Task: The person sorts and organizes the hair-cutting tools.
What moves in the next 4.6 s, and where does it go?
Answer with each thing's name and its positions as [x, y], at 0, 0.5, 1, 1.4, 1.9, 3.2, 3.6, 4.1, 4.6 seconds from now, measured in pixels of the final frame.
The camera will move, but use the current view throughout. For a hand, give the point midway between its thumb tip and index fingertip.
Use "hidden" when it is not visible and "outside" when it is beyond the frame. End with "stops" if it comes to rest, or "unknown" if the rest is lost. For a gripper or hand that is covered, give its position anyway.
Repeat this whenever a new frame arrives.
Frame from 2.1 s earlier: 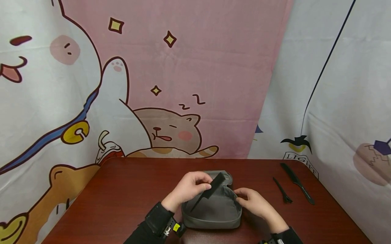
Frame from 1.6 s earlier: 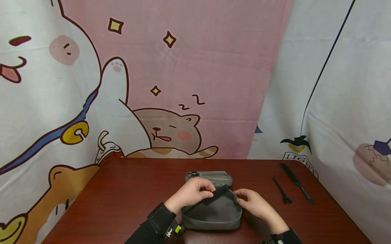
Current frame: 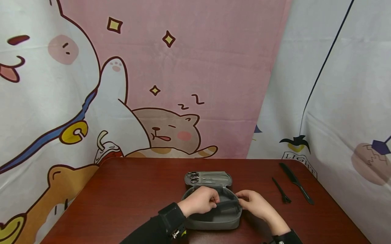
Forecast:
black rat-tail comb: [214, 206] [214, 211] [213, 216] stops
left hand: [220, 206] [219, 210] [217, 215] [216, 216] [216, 215] [200, 192] [192, 193] [190, 196] [189, 198]
right hand: [238, 201] [238, 200] [238, 200] [238, 200] [241, 195] [260, 185] [269, 184] [283, 182] [296, 182]

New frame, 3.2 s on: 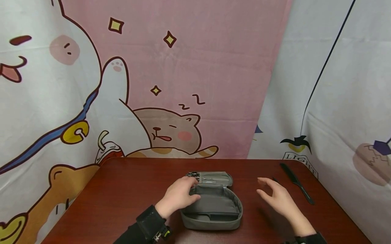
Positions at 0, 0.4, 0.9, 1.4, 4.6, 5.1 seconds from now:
left hand: [201, 192] [193, 193] [190, 196] [189, 198] stops
right hand: [260, 186] [270, 184] [284, 183] [297, 182] unknown

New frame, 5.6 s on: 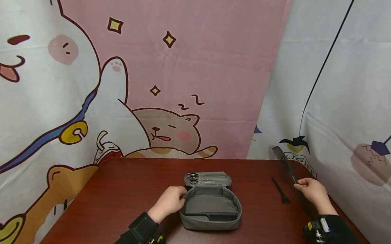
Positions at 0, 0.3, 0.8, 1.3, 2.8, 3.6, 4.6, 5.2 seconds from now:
black wide comb with handle: [287, 167] [276, 161] [261, 161] [246, 166] [217, 172] [214, 172] stops
left hand: [188, 200] [188, 200] [188, 200] [188, 200] [217, 168] stops
right hand: [299, 185] [287, 181] [269, 181] [257, 185] [227, 193] [223, 194] [223, 196] [220, 193]

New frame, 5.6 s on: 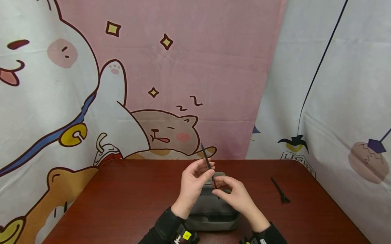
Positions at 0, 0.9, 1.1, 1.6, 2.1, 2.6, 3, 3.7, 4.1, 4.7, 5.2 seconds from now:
black wide comb with handle: [210, 170] [213, 171] [212, 173] [211, 175] [209, 175] [208, 178] [206, 183] [204, 190] [204, 192] [207, 197] [211, 202]
left hand: [214, 167] [211, 165] [212, 167] [212, 171] [210, 171] [209, 174] [209, 179] [208, 185] [208, 188] [211, 195] [211, 201]
right hand: [216, 186] [215, 189] [214, 192] [214, 194] [218, 191] [231, 189] [235, 195] [237, 202] stops

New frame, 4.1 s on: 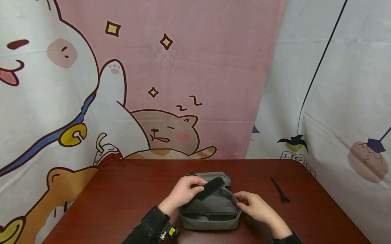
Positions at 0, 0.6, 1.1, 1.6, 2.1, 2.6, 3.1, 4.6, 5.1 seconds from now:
black wide comb with handle: [203, 192] [207, 197] [211, 202] [211, 206] [212, 207] [212, 208] stops
left hand: [208, 188] [211, 195] [210, 201] [208, 206] [207, 206] [206, 207] [206, 207] [210, 199] [197, 190]
right hand: [237, 202] [237, 203] [239, 203] [240, 205] [242, 206] [244, 206] [244, 206] [239, 202] [244, 194]

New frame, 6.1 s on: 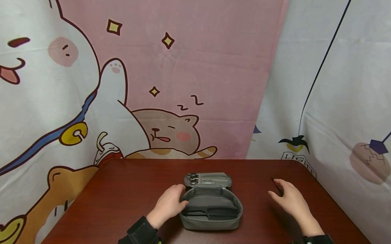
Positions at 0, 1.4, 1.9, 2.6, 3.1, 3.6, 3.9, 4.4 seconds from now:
black hair clip: [279, 189] [280, 190] [279, 190] [278, 190] [271, 184] [262, 179] [256, 176] [244, 175]
right hand: [275, 188] [287, 199] unknown

